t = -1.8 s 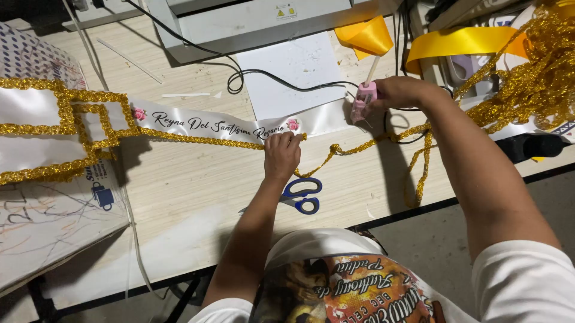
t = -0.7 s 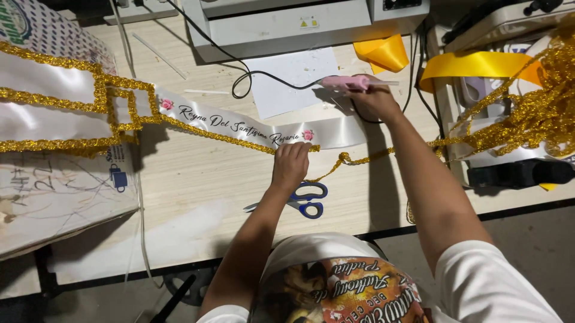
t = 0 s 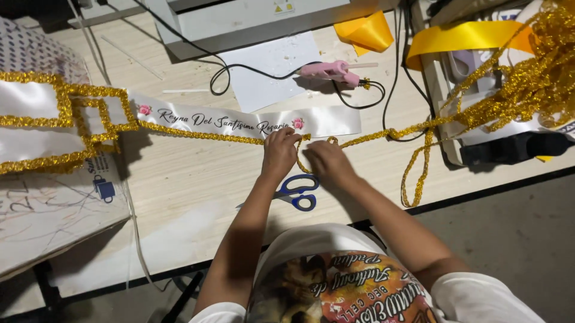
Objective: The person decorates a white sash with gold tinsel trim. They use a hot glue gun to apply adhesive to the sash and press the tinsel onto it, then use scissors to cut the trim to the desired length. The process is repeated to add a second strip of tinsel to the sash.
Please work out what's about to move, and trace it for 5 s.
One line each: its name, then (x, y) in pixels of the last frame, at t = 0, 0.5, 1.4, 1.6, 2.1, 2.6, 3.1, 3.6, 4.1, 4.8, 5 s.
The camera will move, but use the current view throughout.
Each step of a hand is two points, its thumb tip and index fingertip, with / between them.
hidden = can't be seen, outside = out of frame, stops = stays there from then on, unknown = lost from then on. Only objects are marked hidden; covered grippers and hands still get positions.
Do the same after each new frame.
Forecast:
right hand: (313, 154)/(309, 146) (342, 154)/(340, 143) (371, 140)/(373, 142) (369, 139)/(375, 139) (366, 142)/(376, 142) (365, 150)/(364, 139) (360, 152)/(360, 139) (343, 156)/(348, 144) (362, 150)/(365, 139) (361, 143)/(361, 133) (361, 142)/(361, 134)

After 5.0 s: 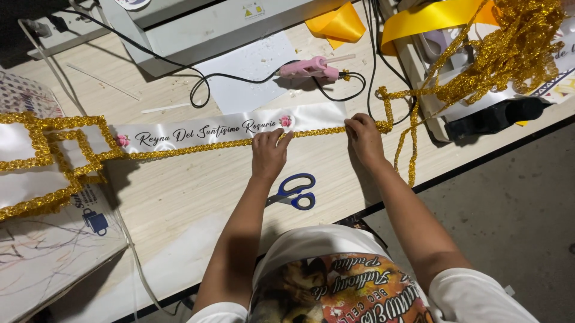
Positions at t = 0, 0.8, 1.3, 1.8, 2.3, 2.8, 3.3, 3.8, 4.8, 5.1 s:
right hand: (347, 128)/(346, 121) (346, 130)/(346, 124) (347, 130)/(347, 125) (348, 127)/(347, 125) (347, 123)/(350, 122) (320, 143)/(320, 138) (306, 152)/(304, 140) (327, 151)/(325, 137) (348, 149)/(345, 135) (348, 147)/(346, 133)

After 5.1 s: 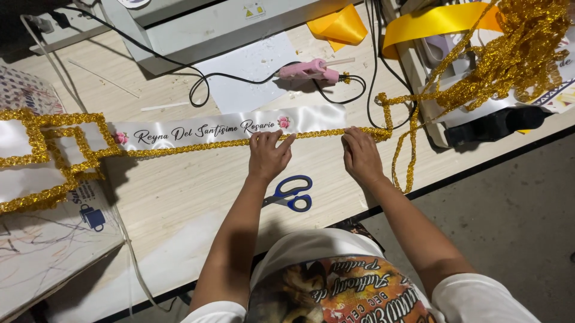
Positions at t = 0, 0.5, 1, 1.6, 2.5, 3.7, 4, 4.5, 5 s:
white printed sash: (230, 128) (229, 128) (230, 128) (231, 130) (231, 128) (231, 126) (230, 124) (233, 134) (239, 138)
gold tinsel trim: (244, 142) (243, 142) (245, 142) (246, 143) (246, 142) (244, 140) (240, 138) (245, 148) (251, 154)
left hand: (286, 148)/(293, 135) (286, 147)/(293, 134) (286, 148)/(292, 134) (287, 148)/(293, 135) (287, 147)/(293, 134) (287, 147)/(293, 135) (277, 141)/(277, 132) (285, 155)/(285, 147) (293, 158)/(298, 149)
right hand: (348, 148)/(346, 134) (340, 149)/(344, 129) (349, 146)/(355, 134) (303, 153)/(298, 140) (339, 150)/(337, 133) (344, 142)/(345, 126) (358, 131)/(358, 120) (357, 116)/(352, 110) (315, 152)/(315, 122)

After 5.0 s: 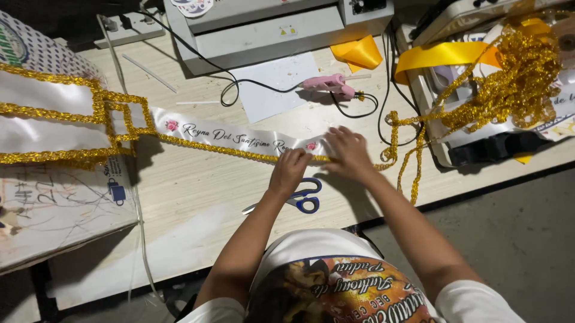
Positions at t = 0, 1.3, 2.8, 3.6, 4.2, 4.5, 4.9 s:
white printed sash: (257, 143) (265, 130) (256, 126) (256, 126) (257, 121) (255, 120) (260, 118)
blue-handled scissors: (296, 197) (296, 197) (296, 197) (379, 211) (372, 199) (367, 175) (368, 174)
gold tinsel trim: (266, 159) (273, 142) (263, 141) (263, 141) (270, 133) (267, 132) (272, 130)
left hand: (304, 163)/(310, 156) (241, 149)/(241, 147) (183, 146)/(187, 144) (349, 152)/(352, 160) (359, 138)/(359, 141) (358, 139)/(358, 142) (359, 134)/(361, 138)
right hand: (325, 162)/(328, 135) (383, 135)/(374, 117) (319, 184)/(318, 180) (385, 234)/(391, 218) (368, 225)/(358, 220) (365, 199)/(352, 194) (366, 197)/(354, 193)

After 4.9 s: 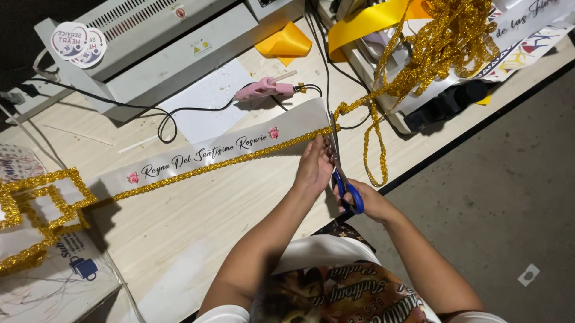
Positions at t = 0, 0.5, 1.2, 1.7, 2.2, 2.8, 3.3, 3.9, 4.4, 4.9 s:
white printed sash: (220, 151) (221, 149) (222, 150) (225, 153) (225, 153) (227, 156) (229, 157) (227, 156) (235, 164) (242, 151)
blue-handled scissors: (340, 175) (343, 176) (341, 177) (342, 177) (341, 177) (344, 175) (344, 174) (358, 191) (329, 193) (329, 182)
gold tinsel trim: (234, 161) (234, 161) (235, 163) (238, 166) (238, 166) (239, 168) (241, 169) (240, 170) (245, 178) (253, 163)
left hand: (319, 137)/(323, 139) (331, 135)/(331, 138) (330, 140)/(338, 122) (329, 141)/(334, 137) (328, 142)/(332, 137) (333, 148)/(336, 145) (336, 151)/(338, 148) (328, 137)/(328, 141) (335, 146)/(335, 153) (333, 147)/(336, 152)
right hand: (346, 196)/(335, 193) (350, 202)/(335, 191) (357, 209)/(333, 198) (358, 208)/(334, 198) (355, 208)/(336, 201) (359, 207)/(339, 200) (357, 203)/(337, 198) (363, 196)/(361, 181) (331, 185)/(331, 174) (339, 152)/(333, 140)

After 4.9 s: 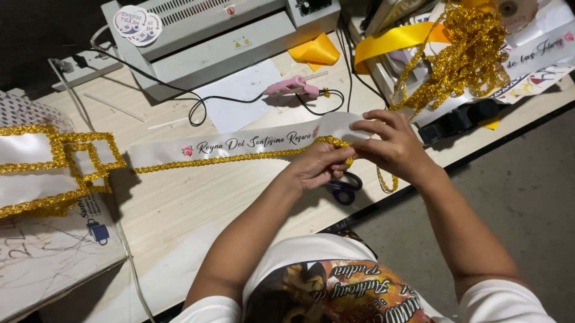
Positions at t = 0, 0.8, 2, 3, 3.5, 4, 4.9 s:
pink hot glue gun: (293, 86) (293, 86) (293, 86) (293, 86) (293, 93) (301, 94) (321, 121)
white printed sash: (262, 143) (265, 161) (265, 162) (236, 156) (208, 151) (206, 152) (213, 156)
gold tinsel trim: (271, 154) (269, 170) (268, 174) (235, 173) (208, 169) (205, 168) (212, 172)
left hand: (350, 150)/(352, 156) (344, 146)/(343, 139) (339, 154)/(337, 149) (289, 150)/(285, 142) (253, 147)/(247, 142) (251, 146)/(244, 139) (260, 152)/(258, 142)
right hand: (357, 154)/(354, 141) (380, 133)/(383, 130) (354, 145)/(356, 142) (323, 120)/(320, 114) (297, 104)/(300, 92) (308, 103)/(309, 92) (335, 138)/(327, 124)

